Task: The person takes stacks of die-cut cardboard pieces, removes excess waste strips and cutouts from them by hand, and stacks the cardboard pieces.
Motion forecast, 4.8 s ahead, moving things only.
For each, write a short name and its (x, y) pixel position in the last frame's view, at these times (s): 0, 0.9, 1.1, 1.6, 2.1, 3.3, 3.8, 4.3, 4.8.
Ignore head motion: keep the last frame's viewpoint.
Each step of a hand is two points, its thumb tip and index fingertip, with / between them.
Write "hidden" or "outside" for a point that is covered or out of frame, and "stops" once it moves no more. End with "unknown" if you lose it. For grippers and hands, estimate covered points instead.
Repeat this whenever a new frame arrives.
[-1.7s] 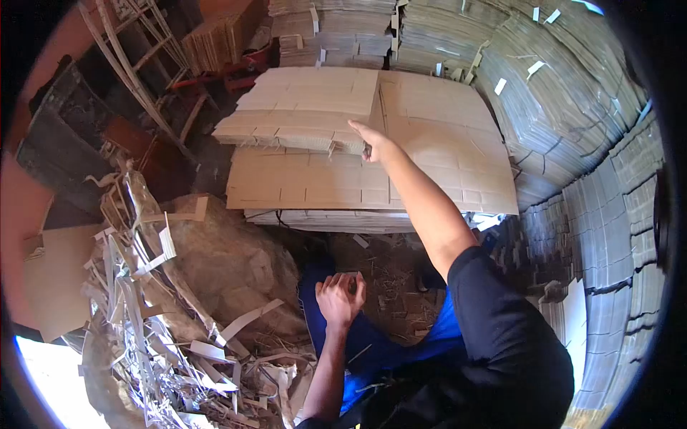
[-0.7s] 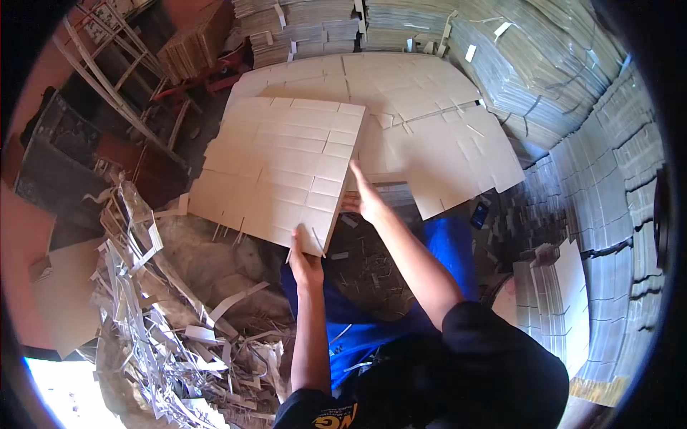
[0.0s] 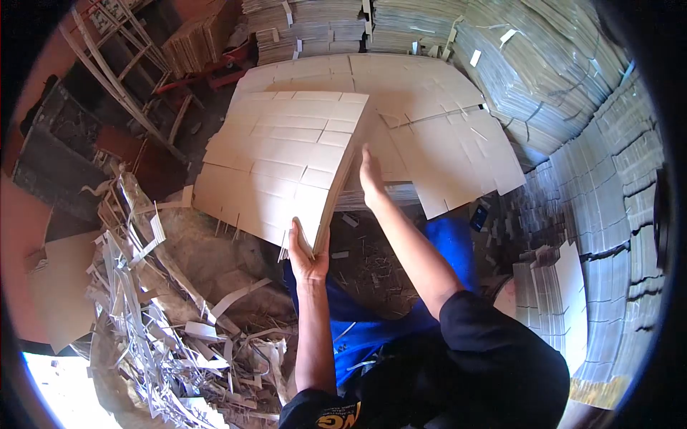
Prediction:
bundle of die-cut cardboard blanks: (260, 202) (263, 203) (264, 204) (262, 240) (272, 242) (376, 281) stops
bundle of die-cut cardboard blanks: (280, 150) (285, 148) (289, 149) (291, 142) (290, 145) (291, 147) (287, 145) (273, 153) (219, 187)
bundle of die-cut cardboard blanks: (298, 109) (302, 107) (306, 107) (301, 105) (299, 107) (308, 100) (302, 99) (298, 95) (374, 46)
left hand: (291, 224)/(298, 215) (296, 214)/(300, 206) (304, 214)/(309, 207) (276, 262)/(284, 251) (315, 312)/(317, 302) (306, 155)/(318, 167) (304, 144)/(321, 149) (279, 149)/(292, 148) (243, 225)/(250, 217)
right hand: (361, 146)/(368, 154) (339, 135)/(343, 152) (328, 135)/(339, 152) (345, 131)/(354, 143) (347, 146)/(380, 140) (364, 110)/(365, 125) (350, 102)/(359, 109) (333, 98)/(349, 87) (445, 65)/(440, 64)

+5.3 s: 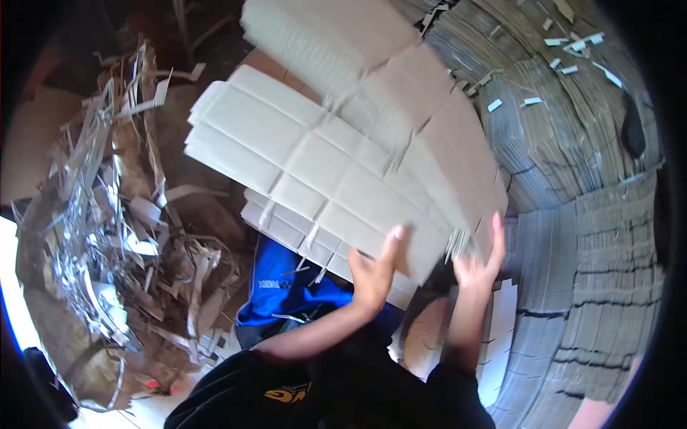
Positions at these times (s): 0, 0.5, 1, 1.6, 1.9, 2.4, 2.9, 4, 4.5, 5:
bundle of die-cut cardboard blanks: (317, 177) (332, 225) (326, 237) stops
bundle of die-cut cardboard blanks: (397, 102) (435, 213) hidden hidden hidden hidden hidden hidden hidden hidden
creased die-cut cardboard sheet: (439, 170) (439, 170) (439, 170) (440, 166) (428, 166) (438, 160) (420, 149) (439, 108) (487, 132) (483, 126)
left hand: (394, 233)/(391, 229) (379, 282)/(372, 279) (419, 278)/(416, 273) (407, 169)/(394, 160) (397, 173)/(381, 168) (395, 196)/(377, 186) (396, 196)/(378, 183) (368, 65)/(393, 82) (421, 128)/(421, 123) (435, 154)/(433, 157)
right hand: (493, 225)/(488, 211) (435, 265)/(427, 256) (439, 272)/(444, 277) (441, 191)/(433, 195) (438, 177)/(431, 179) (443, 184)/(433, 186) (417, 167)/(417, 178) (467, 151)/(463, 147) (513, 192)/(511, 183) (483, 171)/(487, 165)

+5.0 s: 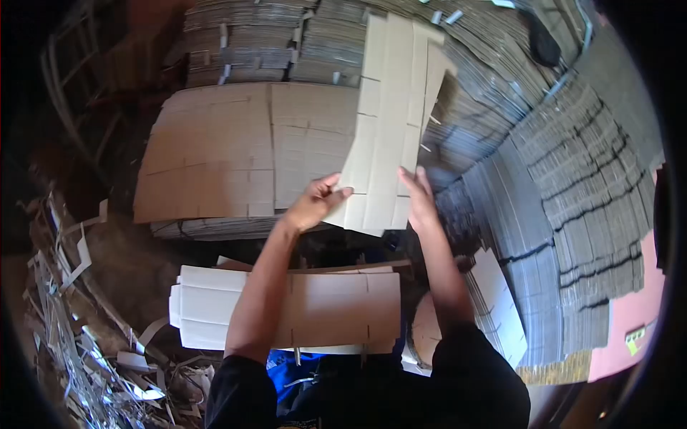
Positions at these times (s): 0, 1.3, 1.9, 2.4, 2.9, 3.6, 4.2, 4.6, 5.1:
creased die-cut cardboard sheet: (389, 123) (367, 188) (381, 199) (399, 196) (484, 184) (413, 190) (417, 186) (271, 322) (271, 322)
narrow die-cut cardboard blank: hidden (355, 154) (357, 156) (361, 156) (316, 125) (373, 183) hidden hidden hidden
left hand: (350, 190)/(350, 193) (307, 180)/(300, 188) (323, 180)/(327, 182) (327, 161)/(331, 165) (290, 154)/(292, 151) (372, 168)/(377, 159) (223, 304)/(224, 293) (270, 391)/(276, 383) (280, 386)/(273, 376)
right hand: (406, 175)/(408, 165) (352, 195)/(351, 204) (383, 211)/(379, 214) (421, 215)/(416, 204) (480, 201)/(462, 194) (424, 185)/(404, 179) (454, 238)/(450, 178) (321, 286)/(305, 242) (235, 272)/(255, 264)

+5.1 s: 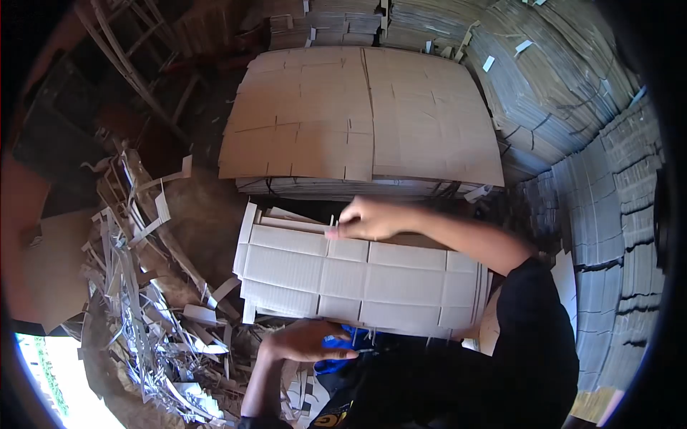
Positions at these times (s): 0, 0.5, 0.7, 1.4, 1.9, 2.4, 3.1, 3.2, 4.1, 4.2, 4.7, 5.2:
narrow brown cardboard blank: (296, 153) (296, 153) (276, 152) (265, 138) (262, 142) (281, 130) (301, 126) (302, 128) (258, 151) (260, 156) (276, 124) (381, 36)
folded die-cut cardboard sheet: (304, 89) (304, 89) (304, 89) (304, 89) (305, 87) (310, 90) (307, 88) (307, 89) (296, 113) (295, 123) (303, 99) (412, 23)
left hand: (354, 357)/(346, 344) (333, 182)/(344, 198) (292, 91)/(304, 93) (253, 128)/(249, 125) (245, 133)/(240, 130) (267, 125)/(266, 121) (299, 117)/(297, 113) (297, 117)/(296, 113) (250, 150)/(263, 151) (253, 155)/(261, 170) (277, 126)/(284, 136) (357, 48)/(372, 58)
right hand: (333, 236)/(352, 229) (324, 172)/(322, 135) (330, 181)/(323, 133) (323, 123)/(327, 96) (337, 98)/(347, 96) (322, 70)/(336, 54) (322, 84)/(341, 64) (325, 82)/(344, 63) (315, 108)/(321, 92) (309, 119)/(320, 96) (311, 96)/(323, 79) (439, 38)/(432, 34)

